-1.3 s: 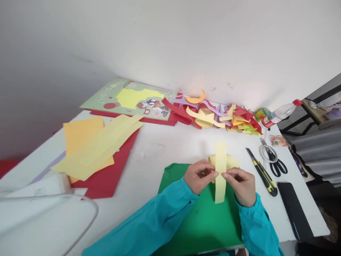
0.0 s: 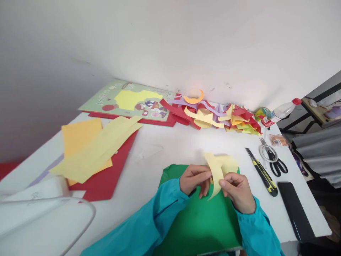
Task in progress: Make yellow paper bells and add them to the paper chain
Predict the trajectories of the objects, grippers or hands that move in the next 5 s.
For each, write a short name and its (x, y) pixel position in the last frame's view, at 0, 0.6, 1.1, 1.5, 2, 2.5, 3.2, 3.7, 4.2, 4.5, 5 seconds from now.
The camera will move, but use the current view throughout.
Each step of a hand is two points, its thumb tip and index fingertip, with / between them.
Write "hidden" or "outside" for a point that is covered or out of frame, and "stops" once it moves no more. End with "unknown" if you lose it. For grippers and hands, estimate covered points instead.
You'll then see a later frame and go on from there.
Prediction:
narrow yellow paper strip: (216, 175) (239, 170) (230, 181) (219, 176) stops
left hand: (213, 175)/(217, 183) (209, 161)/(206, 168) (216, 171)/(216, 172) (217, 174)/(216, 173) stops
right hand: (219, 182)/(222, 189) (241, 177)/(242, 175) (231, 178)/(231, 178) (221, 172)/(222, 173) stops

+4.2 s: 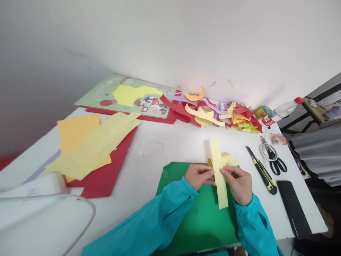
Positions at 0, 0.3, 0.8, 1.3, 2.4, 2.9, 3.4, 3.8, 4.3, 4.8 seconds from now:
narrow yellow paper strip: (219, 174) (219, 174) (218, 174) (218, 175) (212, 176) (214, 173) (212, 178) (214, 176) (214, 175) (216, 177)
left hand: (218, 171)/(216, 172) (219, 172)/(216, 172) (219, 173)/(215, 173) (221, 174)/(215, 174) (219, 175)/(217, 171) (212, 163)/(216, 173) (213, 164)/(212, 176) (210, 162)/(213, 170) (217, 172)/(215, 170) (220, 177)/(216, 174)
right hand: (221, 169)/(222, 170) (221, 170)/(222, 170) (220, 170)/(221, 171) (220, 170)/(221, 171) (214, 180)/(219, 163) (213, 177)/(224, 163) (210, 182)/(221, 157) (215, 177)/(222, 157) (215, 174)/(221, 157) (219, 169)/(219, 171)

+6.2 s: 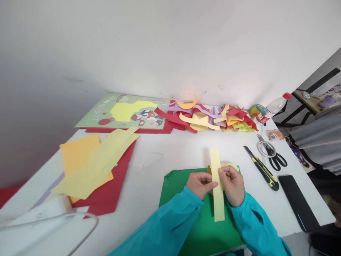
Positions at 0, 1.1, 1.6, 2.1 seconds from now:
narrow yellow paper strip: (217, 183) (203, 167) (205, 173) (188, 169)
yellow paper bell cone: (223, 171) (205, 147) (206, 155) (199, 145)
left hand: (221, 183)/(216, 183) (202, 164)/(200, 160) (205, 168)/(205, 165) (199, 165)/(196, 158)
right hand: (219, 169)/(219, 174) (216, 170)/(208, 173) (216, 161)/(205, 177) (235, 150)/(213, 164)

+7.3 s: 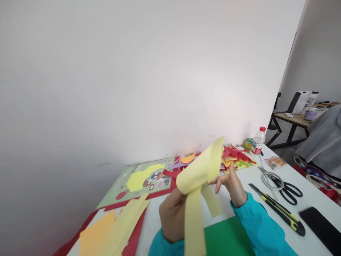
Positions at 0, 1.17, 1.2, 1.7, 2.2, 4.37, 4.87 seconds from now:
narrow yellow paper strip: (194, 198) (217, 212) (217, 214) (209, 205) (200, 196) (233, 244) (217, 187)
yellow paper bell cone: (201, 169) (221, 181) (221, 182) (215, 178) (209, 173) (239, 200) (253, 212)
left hand: (198, 190)/(199, 181) (206, 201)/(218, 200) (206, 202)/(218, 199) unknown
right hand: (230, 163)/(215, 189) (220, 169)/(205, 170) (220, 168)/(206, 170) (227, 167)/(204, 208) (227, 179)/(199, 208) unknown

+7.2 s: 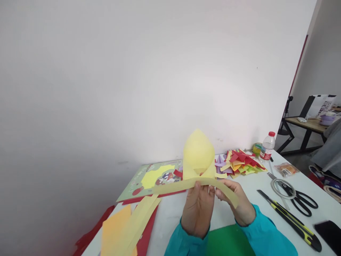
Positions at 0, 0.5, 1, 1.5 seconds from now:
narrow yellow paper strip: (198, 182) (219, 183) (223, 187) (209, 176)
yellow paper bell cone: (199, 156) (217, 157) (207, 176) (206, 191)
left hand: (200, 178)/(202, 167) (222, 189)/(224, 192) (215, 191)/(212, 185) (215, 189)/(213, 185)
right hand: (213, 194)/(211, 189) (225, 181)/(228, 198) (224, 183)/(225, 191) (228, 177)/(225, 191)

